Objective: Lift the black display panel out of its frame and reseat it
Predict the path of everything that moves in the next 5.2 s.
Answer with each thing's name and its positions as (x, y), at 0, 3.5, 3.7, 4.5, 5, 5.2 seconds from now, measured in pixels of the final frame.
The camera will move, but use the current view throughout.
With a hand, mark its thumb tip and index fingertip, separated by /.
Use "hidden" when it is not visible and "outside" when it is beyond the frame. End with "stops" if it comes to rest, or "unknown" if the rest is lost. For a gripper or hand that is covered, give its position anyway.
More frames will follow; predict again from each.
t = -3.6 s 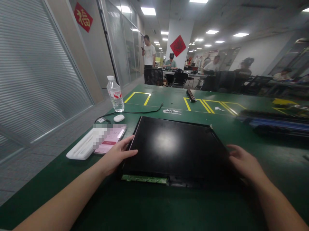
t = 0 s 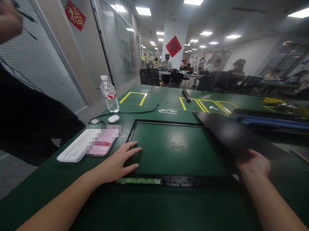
left hand: (137, 165)/(142, 149) (120, 140)/(125, 132) (121, 136)/(125, 127) (131, 141)/(133, 131) (126, 137)/(128, 125) (128, 139)/(131, 128)

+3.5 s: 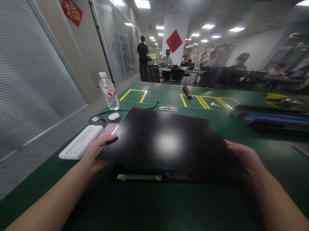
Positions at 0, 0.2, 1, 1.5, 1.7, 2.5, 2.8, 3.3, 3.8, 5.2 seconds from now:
black display panel: (167, 139) (162, 137) (167, 138) (165, 136) (165, 137) (169, 141) (170, 141) (170, 142) stops
left hand: (120, 137)/(125, 129) (121, 133)/(125, 124) (131, 138)/(133, 128) (126, 134)/(128, 122) (128, 136)/(131, 125) (134, 142)/(136, 132) (133, 140)/(136, 132) (135, 142)/(134, 132) (135, 144)/(133, 133) (133, 146)/(133, 137)
right hand: (226, 148)/(218, 138) (223, 144)/(215, 138) (227, 141)/(223, 139) (226, 140)/(223, 139) (227, 140)/(225, 139) (224, 141)/(224, 143) (224, 142)/(223, 144) stops

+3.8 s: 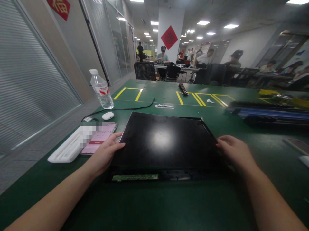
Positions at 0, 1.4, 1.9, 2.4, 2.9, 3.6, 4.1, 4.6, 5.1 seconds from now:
left hand: (130, 144)/(128, 133) (128, 146)/(128, 137) (127, 148)/(127, 138) (129, 150)/(128, 136) (128, 170)/(137, 147) (125, 170)/(139, 152) (125, 170)/(139, 154) (124, 169)/(138, 158) (127, 166)/(136, 152)

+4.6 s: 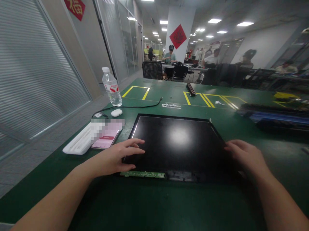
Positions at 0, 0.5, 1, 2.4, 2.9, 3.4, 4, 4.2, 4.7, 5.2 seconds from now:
left hand: (132, 165)/(145, 155) (134, 163)/(143, 149) (129, 146)/(137, 140) (129, 145)/(135, 137) (128, 142)/(136, 132) (129, 138)/(132, 128) (133, 141)/(131, 128) (135, 143)/(132, 128) (138, 142)/(135, 130) (136, 138)/(136, 127)
right hand: (228, 143)/(226, 145) (228, 143)/(226, 146) (228, 143)/(225, 146) (230, 144)/(227, 143) (226, 145)/(222, 143) (225, 145)/(221, 144) stops

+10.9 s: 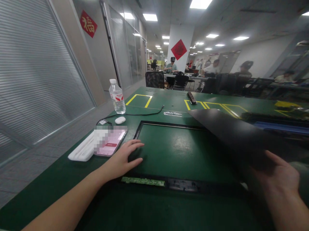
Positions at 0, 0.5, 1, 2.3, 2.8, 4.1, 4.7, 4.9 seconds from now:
black display panel: hidden (212, 138) (192, 152) (167, 142) (169, 143) (172, 146) stops
left hand: (141, 158)/(145, 146) (128, 136)/(130, 129) (127, 141)/(135, 130) (126, 137)/(131, 124) (133, 140)/(136, 127) (137, 144)/(139, 132) (137, 145)/(139, 134) (137, 145)/(138, 134)

